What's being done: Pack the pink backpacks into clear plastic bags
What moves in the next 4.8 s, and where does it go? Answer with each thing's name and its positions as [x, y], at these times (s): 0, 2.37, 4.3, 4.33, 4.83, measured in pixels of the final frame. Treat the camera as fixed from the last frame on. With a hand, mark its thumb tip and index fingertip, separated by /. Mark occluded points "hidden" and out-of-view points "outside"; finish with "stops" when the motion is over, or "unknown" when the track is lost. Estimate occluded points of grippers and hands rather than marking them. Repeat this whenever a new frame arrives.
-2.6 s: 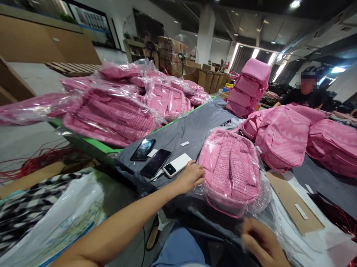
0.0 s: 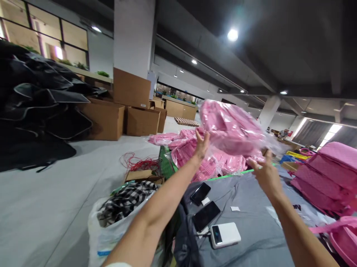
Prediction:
pink camouflage backpack: [346, 243] outside outside outside outside
left hand: [211, 139]/[200, 135] [252, 263]/[245, 240] [275, 256]/[275, 255] [272, 256]/[273, 255] [243, 214]/[243, 222]

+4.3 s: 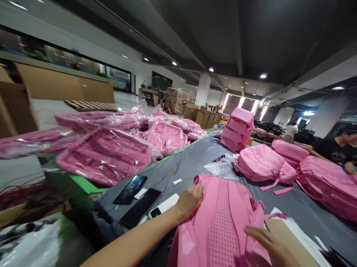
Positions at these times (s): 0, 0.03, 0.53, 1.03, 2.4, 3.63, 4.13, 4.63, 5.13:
pink camouflage backpack: [223, 225] [222, 221] [218, 208] [219, 208] [219, 222] [215, 220] stops
left hand: [203, 195]/[203, 194] [201, 196]/[202, 195] [181, 180]/[182, 186] [176, 177]/[169, 189] [214, 181]/[212, 180] [254, 223]/[247, 219] [254, 224]/[247, 220] stops
right hand: [249, 241]/[242, 225] [241, 228]/[233, 215] [186, 191]/[190, 193] [190, 186]/[187, 190] unknown

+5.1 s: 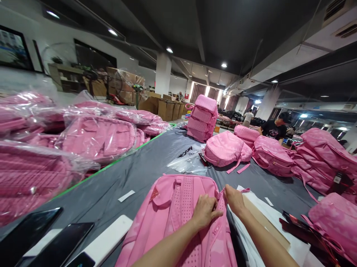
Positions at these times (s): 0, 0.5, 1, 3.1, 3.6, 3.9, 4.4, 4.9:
pink camouflage backpack: [181, 225] [182, 225] [180, 223] [186, 225] [182, 232] [181, 251] outside [183, 253]
left hand: [223, 214]/[216, 211] [224, 213]/[217, 210] [214, 199]/[218, 189] [174, 264]/outside [174, 173]/[173, 182] [175, 189]/[176, 184] [180, 205]/[173, 202] [202, 228]/[190, 208]
right hand: [226, 189]/[228, 193] [234, 199]/[235, 198] [221, 197]/[225, 198] [199, 190]/[202, 176] [199, 191]/[201, 180] [202, 196]/[202, 186] [200, 207]/[201, 202] [201, 187]/[203, 188]

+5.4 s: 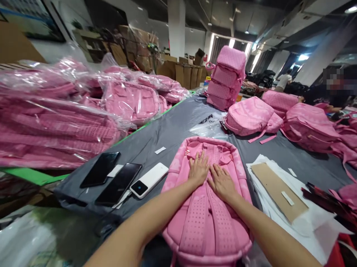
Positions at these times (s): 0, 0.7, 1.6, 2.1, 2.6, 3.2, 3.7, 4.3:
pink camouflage backpack: [208, 200] [208, 200] [204, 190] [207, 175] [204, 173] [206, 174] [206, 204] [206, 204]
clear plastic bag with black print: [208, 128] [208, 128] [208, 128] [208, 128] [205, 131] [208, 127] [207, 167] [205, 178]
left hand: [208, 165]/[207, 157] [213, 208]/[216, 203] [211, 205]/[211, 180] [216, 180]/[214, 162] [215, 179]/[214, 161] [214, 176]/[215, 169] [191, 191]/[191, 186] [176, 185]/[175, 199]
right hand: [208, 180]/[210, 168] [206, 211]/[203, 207] [218, 167]/[213, 156] [223, 139]/[222, 141] [223, 142]/[224, 143] [209, 140]/[211, 143] [192, 206]/[186, 190] [181, 210]/[189, 199]

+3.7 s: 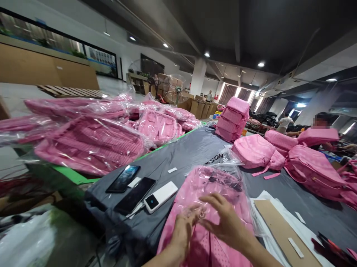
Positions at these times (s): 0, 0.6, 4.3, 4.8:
pink camouflage backpack: [211, 222] [211, 222] hidden [216, 198]
clear plastic bag with black print: [215, 189] [212, 200] hidden [215, 204]
left hand: [200, 208]/[198, 207] [192, 198]/[186, 215] unknown
right hand: [201, 220]/[198, 204] [189, 226]/[195, 219] unknown

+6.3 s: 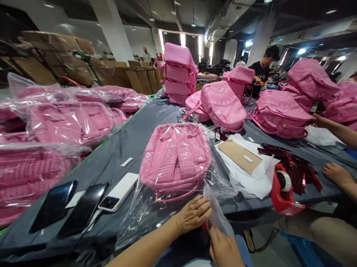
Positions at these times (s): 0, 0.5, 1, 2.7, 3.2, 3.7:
clear plastic bag with black print: [174, 174] [173, 176] [172, 182] [177, 177] [177, 178] [178, 171]
translucent white paper sheet: [218, 215] [217, 234] [211, 245] hidden hidden hidden
left hand: [207, 213]/[213, 211] [213, 227]/[216, 225] [210, 233]/[219, 229] unknown
right hand: [217, 241]/[207, 226] [229, 207]/[223, 209] [215, 231]/[209, 233] [226, 205]/[223, 202] unknown

